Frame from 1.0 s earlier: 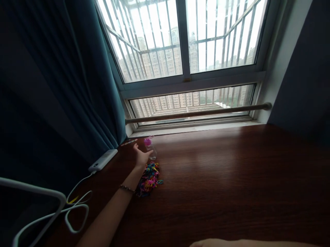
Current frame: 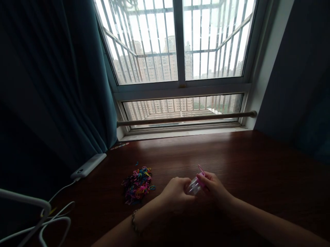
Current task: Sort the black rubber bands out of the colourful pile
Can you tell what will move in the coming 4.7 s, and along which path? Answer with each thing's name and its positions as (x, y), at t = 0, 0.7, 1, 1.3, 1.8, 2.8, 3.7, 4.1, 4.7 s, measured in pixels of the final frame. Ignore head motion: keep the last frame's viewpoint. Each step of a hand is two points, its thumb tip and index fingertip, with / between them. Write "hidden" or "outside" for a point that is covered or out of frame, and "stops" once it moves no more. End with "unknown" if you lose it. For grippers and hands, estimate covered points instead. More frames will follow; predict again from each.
clear plastic bottle: (190, 189) (188, 192) (188, 200) (190, 194) (192, 187) (186, 177) (190, 175) (192, 176) (192, 177)
pink bottle cap with loop: (202, 180) (201, 173) (203, 180) (202, 172) (203, 167) (212, 153) (227, 153) (227, 153) (230, 153)
left hand: (196, 199)/(191, 195) (193, 188)/(197, 193) (197, 197)/(198, 198) (194, 186)/(199, 188) (192, 180)/(196, 181) (180, 170)/(189, 178) (190, 178)/(191, 171) (190, 179)/(192, 172) (191, 181)/(193, 173)
right hand: (198, 175)/(201, 184) (205, 166)/(195, 166) (196, 178)/(194, 177) (200, 176)/(196, 167) (201, 173)/(201, 161) (213, 155)/(212, 146) (229, 152)/(228, 146) (226, 154)/(228, 146) (232, 156)/(229, 146)

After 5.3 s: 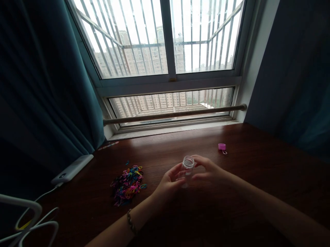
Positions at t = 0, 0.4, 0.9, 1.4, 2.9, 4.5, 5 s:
clear plastic bottle: (187, 171) (203, 150) (187, 167) (182, 163) (184, 167) (210, 141) (210, 141)
pink bottle cap with loop: (222, 147) (222, 147) (222, 147) (221, 145) (197, 155) (211, 131) (211, 131)
pile of colourful rubber bands: (128, 185) (128, 185) (128, 185) (128, 185) (128, 185) (128, 185) (139, 174)
left hand: (186, 181)/(186, 165) (188, 184)/(185, 166) (188, 182)/(185, 171) (181, 171)/(176, 161) (186, 179)/(179, 166) (153, 192)/(150, 175) (150, 179)/(143, 164)
right hand: (195, 176)/(188, 162) (202, 153)/(202, 147) (190, 173)/(189, 161) (218, 147)/(219, 142) (187, 176)/(185, 166) unknown

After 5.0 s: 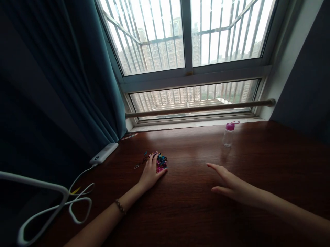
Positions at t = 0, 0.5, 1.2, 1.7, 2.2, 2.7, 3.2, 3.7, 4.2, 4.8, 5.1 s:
pile of colourful rubber bands: (156, 163) (187, 154) (190, 157) (187, 154) (187, 156) (190, 153) (189, 154) (189, 154) (194, 152) stops
left hand: (166, 168)/(159, 154) (199, 160)/(198, 146) (154, 155)/(147, 152) (185, 153)/(187, 147) (160, 154)/(150, 151) (184, 151)/(183, 145) (183, 157)/(179, 150) (179, 163)/(168, 155) (190, 144)/(188, 139) (183, 141)/(185, 145) (178, 139)/(183, 143)
right hand: (215, 189)/(208, 164) (214, 177)/(210, 161) (208, 172)/(205, 158) (190, 159)/(188, 151) (196, 155)/(195, 146) (197, 155)/(196, 145) (196, 155)/(195, 146) (194, 156)/(195, 145) (194, 153)/(194, 140) (186, 175)/(181, 174) (190, 167)/(184, 166)

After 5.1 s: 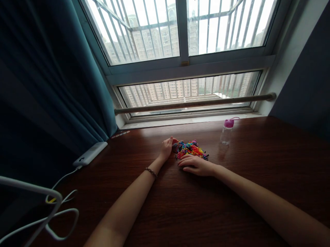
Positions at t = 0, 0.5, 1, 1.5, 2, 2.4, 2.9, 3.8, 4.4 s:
left hand: (173, 138)/(178, 142) (194, 163)/(193, 142) (183, 144)/(183, 140) (177, 140)/(179, 142) (177, 149)/(177, 146) (176, 154)/(177, 154) (174, 157)/(174, 157) (189, 174)/(190, 176) (173, 154)/(176, 156)
right hand: (185, 171)/(178, 169) (204, 140)/(199, 141) (196, 147)/(193, 141) (190, 157)/(193, 140) (199, 150)/(198, 144) (202, 155)/(200, 148) (201, 153)/(201, 146) (206, 149)/(206, 149) (208, 145)/(209, 145)

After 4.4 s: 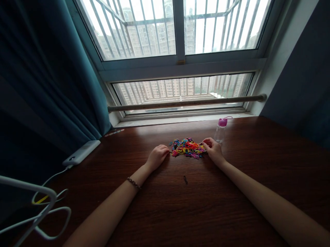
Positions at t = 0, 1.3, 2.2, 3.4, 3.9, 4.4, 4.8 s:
left hand: (169, 152)/(171, 153) (176, 157)/(177, 158) (175, 157)/(174, 158) (170, 153)/(176, 150) (170, 154)/(176, 150) (169, 151)/(172, 150) (182, 161)/(182, 161)
right hand: (202, 142)/(203, 143) (202, 147)/(200, 145) (186, 168)/(185, 167) (202, 157)/(203, 156) (193, 175)/(192, 173) (204, 156)/(203, 156) (200, 158)/(201, 157)

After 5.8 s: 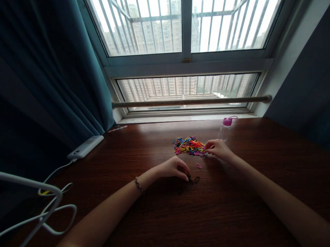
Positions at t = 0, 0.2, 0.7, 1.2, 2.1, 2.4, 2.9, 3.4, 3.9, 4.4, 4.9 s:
left hand: (189, 180)/(190, 175) (184, 158)/(184, 157) (179, 153)/(181, 144) (179, 154)/(180, 145) (170, 145)/(170, 143) (174, 147)/(176, 148) (178, 151)/(179, 151) (173, 149)/(178, 149) (171, 146)/(173, 146) (172, 150)/(171, 151) (185, 162)/(186, 162)
right hand: (206, 151)/(206, 150) (200, 153)/(201, 153) (193, 163)/(194, 165) (205, 157)/(205, 155) (196, 175)/(194, 173) (200, 152)/(200, 153) (207, 150)/(206, 151) (208, 148)/(208, 146) (201, 150)/(200, 149) (197, 153)/(197, 154) (197, 158)/(194, 159)

